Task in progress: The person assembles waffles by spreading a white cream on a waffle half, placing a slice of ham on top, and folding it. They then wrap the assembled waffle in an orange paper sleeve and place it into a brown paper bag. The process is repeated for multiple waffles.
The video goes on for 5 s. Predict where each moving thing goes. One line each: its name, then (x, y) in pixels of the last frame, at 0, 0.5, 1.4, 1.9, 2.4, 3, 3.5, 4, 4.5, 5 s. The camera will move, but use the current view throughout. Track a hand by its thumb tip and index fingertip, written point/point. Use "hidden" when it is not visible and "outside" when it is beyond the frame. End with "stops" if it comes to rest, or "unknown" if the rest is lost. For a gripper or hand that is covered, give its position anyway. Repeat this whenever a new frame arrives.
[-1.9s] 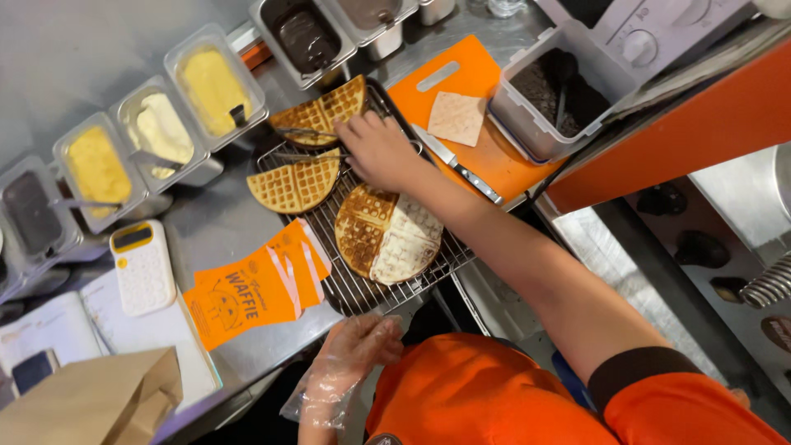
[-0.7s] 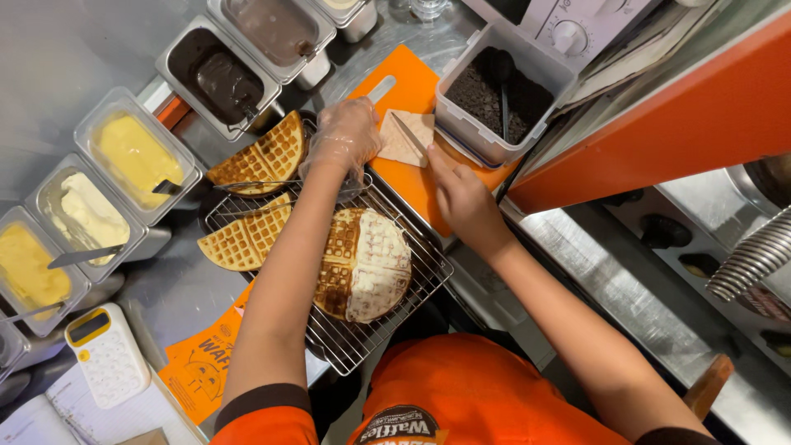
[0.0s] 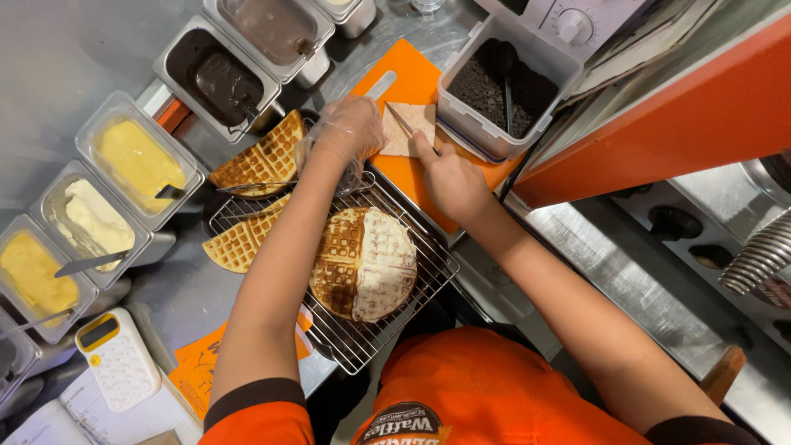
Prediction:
black-handled knife: (414, 138) (416, 152) (459, 231) (435, 207) (413, 183) stops
metal tongs: (282, 189) (282, 189) (282, 189) (335, 184) (442, 192) (453, 127) (483, 235) (485, 271) (480, 217) (445, 190)
triangular ham piece: (419, 121) (419, 121) (419, 121) (419, 121) (419, 121) (411, 61) (402, 153) (392, 248) (393, 257) (393, 257)
triangular ham piece: (397, 138) (397, 138) (397, 138) (397, 138) (397, 138) (397, 138) (397, 138) (397, 138) (397, 138) (377, 139)
left hand: (379, 125)/(371, 121) (402, 163)/(429, 105) (402, 147)/(402, 66) (337, 132)/(335, 109) (322, 211)/(322, 200) (382, 165)/(391, 160) (410, 224)/(404, 223) (384, 252)/(375, 247) (377, 253)/(377, 241) (358, 252)/(350, 233)
right hand: (436, 170)/(419, 134) (443, 183)/(420, 144) (481, 261)/(467, 228) (364, 209)/(348, 179) (460, 237)/(455, 234) (475, 184)/(479, 171) (553, 275)/(539, 247) (534, 312)/(529, 283) (504, 259)/(502, 241) (482, 239)/(477, 237)

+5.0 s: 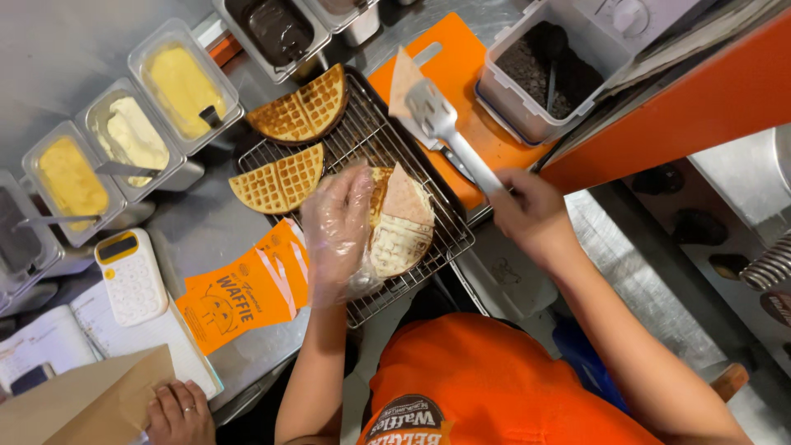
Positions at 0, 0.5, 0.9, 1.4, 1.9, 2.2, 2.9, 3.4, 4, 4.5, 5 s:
metal tongs: (463, 148) (462, 274) (497, 296) (471, 183) (432, 126) (430, 121) (440, 128) stops
triangular ham piece: (405, 87) (398, 223) (395, 272) (395, 263) (395, 263) hidden hidden hidden hidden hidden hidden
waffle with white cream: (383, 222) (383, 222) (383, 222) (383, 222) (388, 224) (414, 220) (393, 190) (371, 201) stops
left hand: (369, 179)/(365, 163) (390, 242)/(388, 230) (379, 259)/(385, 254) (352, 238)/(316, 227) (375, 240)/(352, 209) (444, 273)/(430, 221) (433, 213)/(415, 167) (469, 232)/(459, 201) (373, 310)/(421, 292) (350, 312)/(404, 294) (420, 316)/(419, 311)
right hand: (492, 196)/(488, 196) (495, 316)/(485, 303) (530, 333)/(520, 319) (502, 232)/(507, 209) (459, 168)/(466, 131) (466, 164)/(463, 133) (483, 186)/(481, 148) (505, 244)/(512, 206) (497, 267)/(488, 268) (472, 297)/(469, 303) (423, 297)/(421, 292)

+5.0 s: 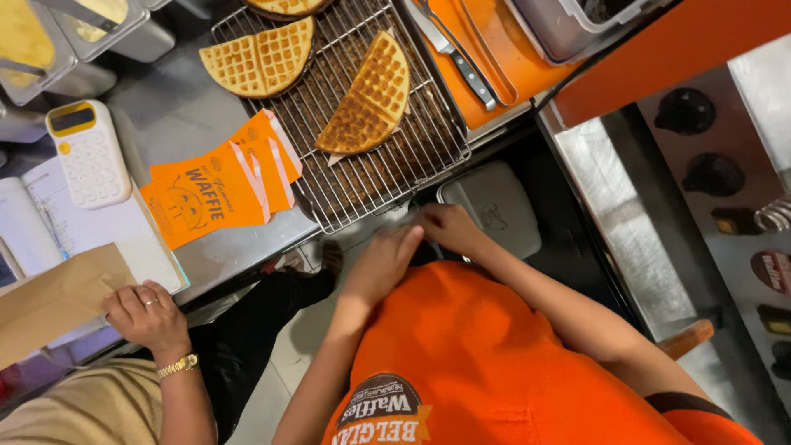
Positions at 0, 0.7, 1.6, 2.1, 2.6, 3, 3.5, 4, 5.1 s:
metal tongs: (472, 37) (472, 37) (486, 4) (435, 141) (447, 194) (418, 225) (383, 81) (336, 68) (378, 129)
pale folded waffle: (260, 59) (260, 59) (260, 59) (260, 59) (260, 59) (260, 59) (260, 59) (266, 70) (348, 89)
orange paper sleeve: (200, 198) (200, 198) (222, 179) (252, 162) (339, 197) (250, 195) (114, 125) (158, 103) (195, 102)
left hand: (417, 234)/(415, 232) (423, 248)/(418, 238) (183, 147)/(177, 139) (244, 104)/(259, 88) (359, 168)/(353, 116) (218, 246)/(121, 138) (67, 134)/(26, 113) (126, 105)/(94, 82) (147, 137)/(105, 65)
right hand: (420, 220)/(419, 217) (422, 226)/(421, 208) (495, 49)/(504, 32) (480, 173)/(477, 152) (444, 205)/(432, 200) (412, 203)/(398, 216) (401, 81)/(408, 91) (338, 61)/(349, 65) (394, 128)/(392, 136)

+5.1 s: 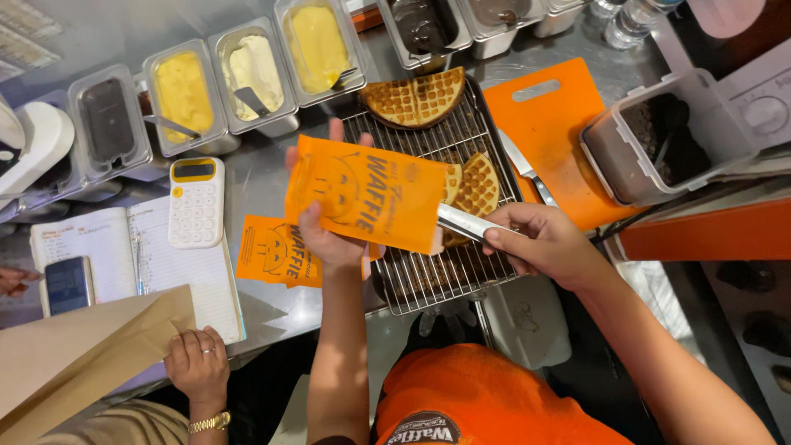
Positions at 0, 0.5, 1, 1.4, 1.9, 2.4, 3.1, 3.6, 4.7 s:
metal tongs: (460, 222) (438, 199) (497, 126) (489, 124) (498, 210) (467, 280) (469, 293) (396, 177) (497, 240)
waffle with white cream: (476, 192) (476, 192) (476, 192) (476, 192) (476, 192) (476, 192) (476, 192) (476, 192) (449, 200)
pale folded waffle: (442, 185) (410, 165) hidden hidden hidden hidden hidden hidden hidden
folded chocolate-filled waffle: (414, 99) (414, 99) (414, 99) (443, 93) (441, 163) (400, 242) (445, 225) (357, 131) hidden
orange paper sleeve: (367, 194) (361, 179) (334, 148) (347, 171) stops
orange paper sleeve: (282, 252) (282, 252) (282, 252) (282, 252) (282, 252) (321, 265) (417, 285) (328, 164) (317, 186)
left hand: (305, 205)/(288, 144) (325, 178)/(324, 155) (305, 157)/(285, 145) (325, 236)/(311, 230) (342, 259)/(322, 252) (333, 255)/(332, 258) (434, 255)/(426, 259) (309, 162)/(288, 142) (358, 247)/(341, 241)
right hand: (493, 235)/(487, 240) (461, 208)/(457, 207) (520, 135)/(522, 155) (516, 145)/(516, 152) (529, 240)/(523, 232) (509, 308)/(503, 291) (482, 308)/(482, 295) (405, 189)/(417, 185) (526, 268)/(521, 264)

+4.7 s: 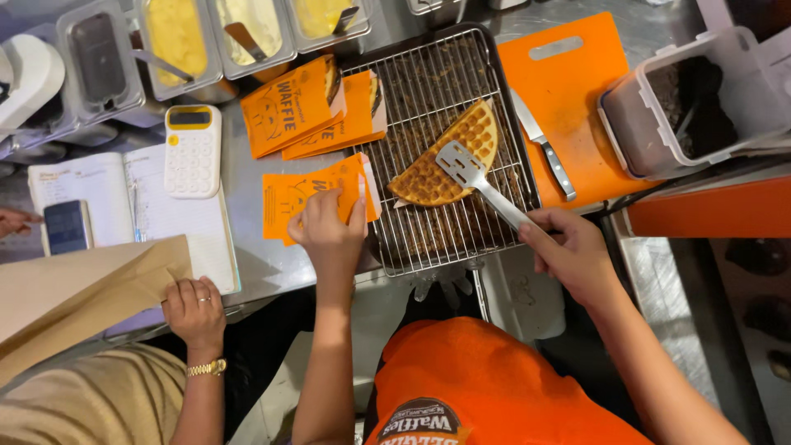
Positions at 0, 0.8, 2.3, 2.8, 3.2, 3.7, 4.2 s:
metal tongs: (497, 200) (471, 220) (496, 230) (565, 297) (567, 311) (550, 300) (494, 153)
waffle with white cream: (450, 158) (432, 168) (490, 161) (518, 230) (525, 240) hidden hidden
orange paper sleeve: (309, 200) (330, 205) (435, 198) (481, 246) (525, 259) (485, 246) (303, 123)
left hand: (355, 203)/(337, 196) (375, 193)/(371, 197) (463, 157)/(448, 141) (498, 208)/(481, 197) (504, 214)/(504, 210) (412, 214)/(404, 180) (266, 122)/(255, 105)
right hand: (524, 230)/(520, 226) (495, 254)/(496, 242) (515, 277)/(509, 265) (600, 330)/(587, 315) (589, 337)/(584, 320) (563, 316)/(557, 299) (507, 192)/(520, 175)

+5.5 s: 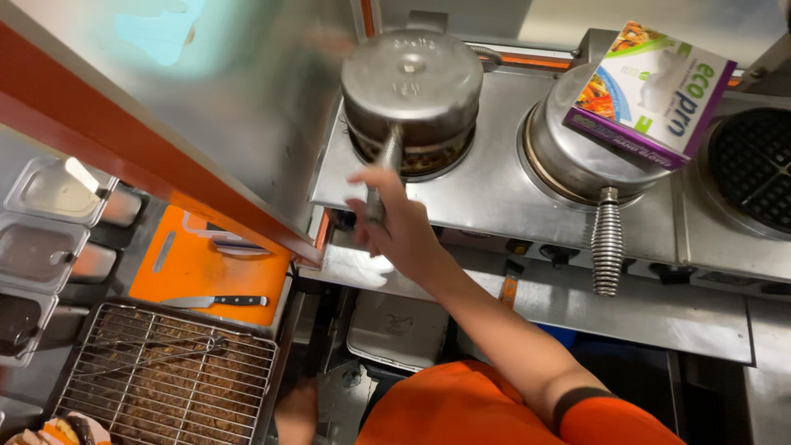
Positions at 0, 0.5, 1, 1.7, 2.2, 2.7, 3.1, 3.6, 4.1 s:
waffle iron lid with coil handle: (412, 84) outside hidden hidden hidden hidden hidden hidden hidden
left hand: (307, 390)/(311, 387) (332, 408)/(339, 398) (355, 424)/(351, 404) (463, 409)/(457, 380) (384, 373)/(368, 388) (337, 369)/(358, 383) (323, 435)/(319, 405) (222, 405)/(261, 347) outside/(85, 395)

